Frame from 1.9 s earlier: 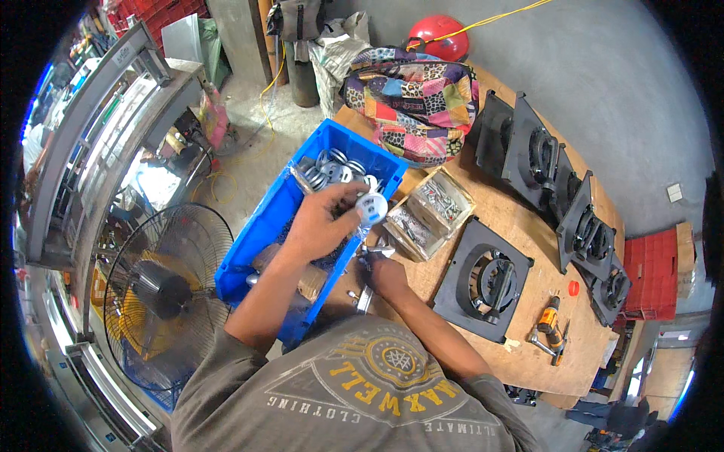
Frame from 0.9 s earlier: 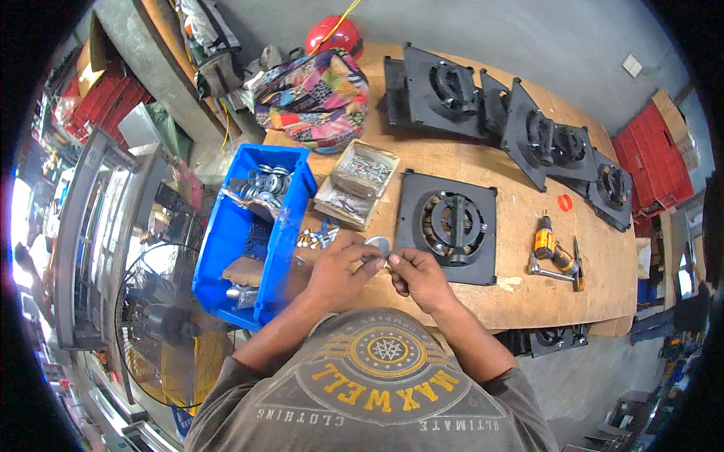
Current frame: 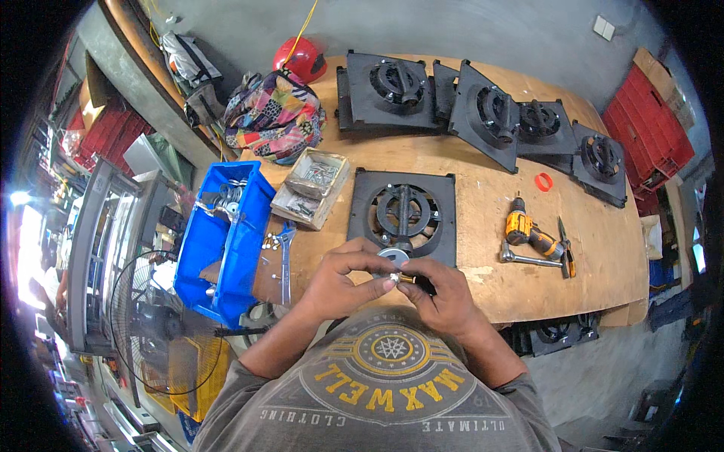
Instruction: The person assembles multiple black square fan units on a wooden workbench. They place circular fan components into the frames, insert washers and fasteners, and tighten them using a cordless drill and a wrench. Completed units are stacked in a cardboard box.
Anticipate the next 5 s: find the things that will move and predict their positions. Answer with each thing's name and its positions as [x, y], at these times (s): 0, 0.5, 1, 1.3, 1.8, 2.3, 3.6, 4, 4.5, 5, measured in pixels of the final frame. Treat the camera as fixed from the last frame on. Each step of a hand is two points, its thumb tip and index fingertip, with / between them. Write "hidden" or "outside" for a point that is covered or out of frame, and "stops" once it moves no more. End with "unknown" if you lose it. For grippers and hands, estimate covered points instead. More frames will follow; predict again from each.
black square fan unit: [404, 217] [404, 217] [404, 217] [404, 217] [404, 217] [404, 217] [404, 217] [404, 217] [405, 217] [423, 211]
round silver metal disc: [393, 259] [399, 257] [397, 251] [397, 251] [400, 249] [397, 257] [401, 247] [400, 246] [398, 248] [436, 230]
small brass threaded fitting: [402, 278] [407, 267] [400, 265] [395, 267] [396, 266] [401, 259] [409, 257] [423, 262] [430, 275] [458, 247]
left hand: [391, 284]/[392, 267] [398, 281]/[400, 267] [395, 276]/[395, 257] [394, 278]/[393, 259] [397, 275]/[396, 261] [396, 269]/[393, 261] [405, 272]/[402, 258] [398, 262]/[401, 247] [395, 254]/[399, 236] [439, 237]/[437, 218]
right hand: [401, 289]/[399, 265] [410, 271]/[414, 263] [408, 272]/[408, 261] [403, 272]/[405, 261] [401, 269]/[405, 260] [428, 253]/[422, 244] [408, 259]/[405, 251] [421, 265]/[418, 256] [426, 279]/[426, 272] [450, 252]/[459, 243]

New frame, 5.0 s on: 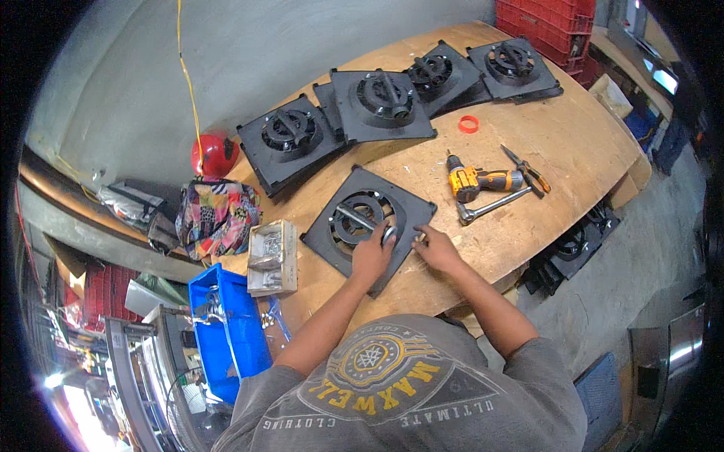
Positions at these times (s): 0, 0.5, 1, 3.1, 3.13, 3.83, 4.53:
small brass threaded fitting: [420, 236] [403, 230] stops
left hand: [394, 239]/[384, 223] [399, 229]/[390, 216] stops
right hand: [414, 245]/[419, 232] [400, 234]/[404, 226] [402, 236]/[403, 229] [400, 241]/[409, 228] [399, 243]/[408, 231] [399, 224]/[399, 238] [398, 232]/[407, 227]

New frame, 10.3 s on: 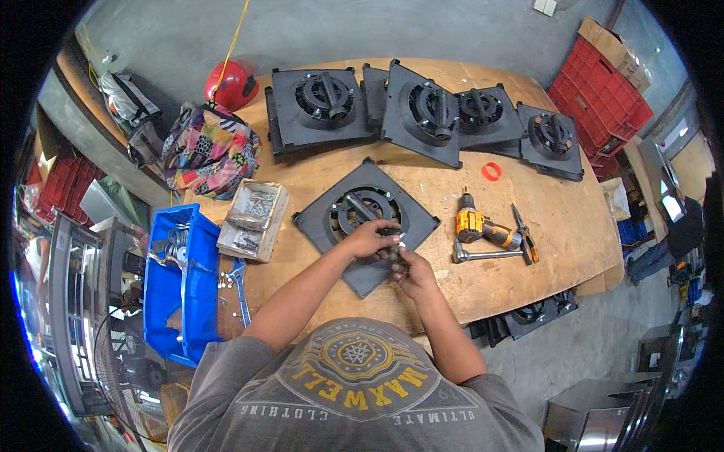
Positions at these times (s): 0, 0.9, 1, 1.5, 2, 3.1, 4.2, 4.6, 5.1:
black square fan unit: [366, 223] [366, 223] [366, 223] [366, 223] [366, 223] [366, 223] [364, 225] [376, 288] [461, 405]
left hand: [398, 239]/[397, 228] [398, 240]/[398, 228] [397, 240]/[397, 228] [397, 240]/[397, 230] [397, 240]/[396, 229] [398, 240]/[397, 229] [309, 299]/[307, 285] [292, 316]/[292, 308] [422, 310]/[427, 299]
right hand: [402, 247]/[396, 248] [403, 242]/[399, 246] [405, 240]/[400, 242] [397, 250]/[405, 245] [404, 244]/[411, 244] [403, 240]/[397, 251] [364, 219]/[369, 214] [381, 290]/[380, 271] [460, 418]/[472, 409]

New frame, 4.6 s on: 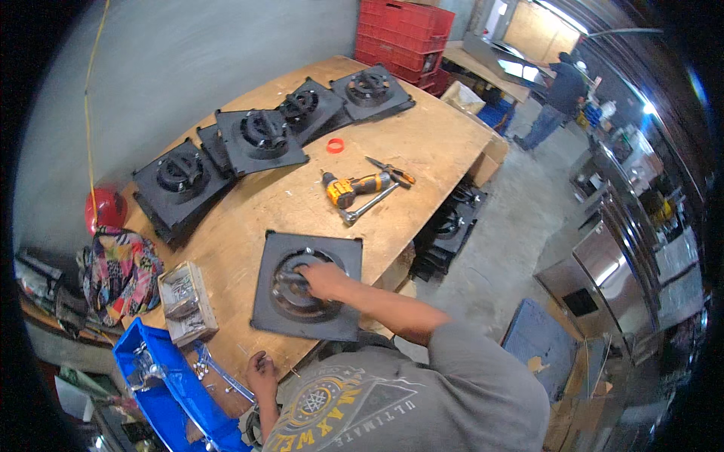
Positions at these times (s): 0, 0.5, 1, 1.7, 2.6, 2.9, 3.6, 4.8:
black square fan unit: [307, 286] [454, 321] [492, 244] [461, 189] hidden hidden hidden hidden
black square fan unit: [260, 138] [260, 138] [260, 138] [260, 138] [260, 138] [257, 142] [264, 158] [267, 257]
left hand: [268, 359]/[263, 352] [352, 275]/[349, 265] [454, 176]/[447, 165] [453, 185]/[444, 172] [324, 127]/[318, 122] [274, 127]/[264, 121] [252, 147]/[236, 131] [172, 389]/[162, 386]
right hand: [312, 285]/[301, 272] [461, 331]/[464, 317] [490, 249]/[489, 243] [447, 183]/[448, 182] [469, 271]/[472, 271] [407, 218]/[417, 203] [373, 220]/[378, 204] [359, 260]/[358, 252]

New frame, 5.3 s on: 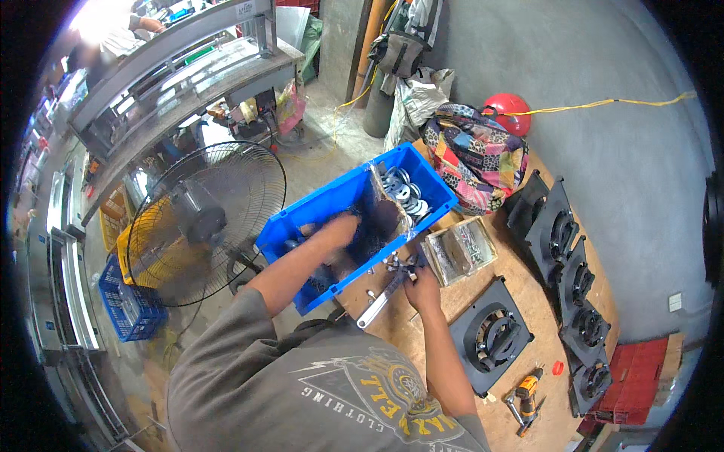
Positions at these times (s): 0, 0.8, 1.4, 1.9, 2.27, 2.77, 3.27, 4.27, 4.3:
small brass threaded fitting: hidden [370, 228] [431, 291] [429, 330] [450, 338] [460, 349] [478, 379] stops
left hand: [346, 232]/[355, 225] [370, 237]/[364, 223] [377, 257]/[379, 240] [391, 291]/[398, 273] [377, 266]/[377, 261] [456, 354]/[460, 338] [481, 345]/[484, 329] [417, 261]/[419, 251] [416, 264]/[418, 254]
right hand: [407, 278]/[411, 269] [374, 230]/[375, 224] [427, 289]/[427, 283] [430, 330]/[428, 324] [449, 337]/[447, 332] [464, 349]/[458, 344] [481, 379]/[478, 372] stops

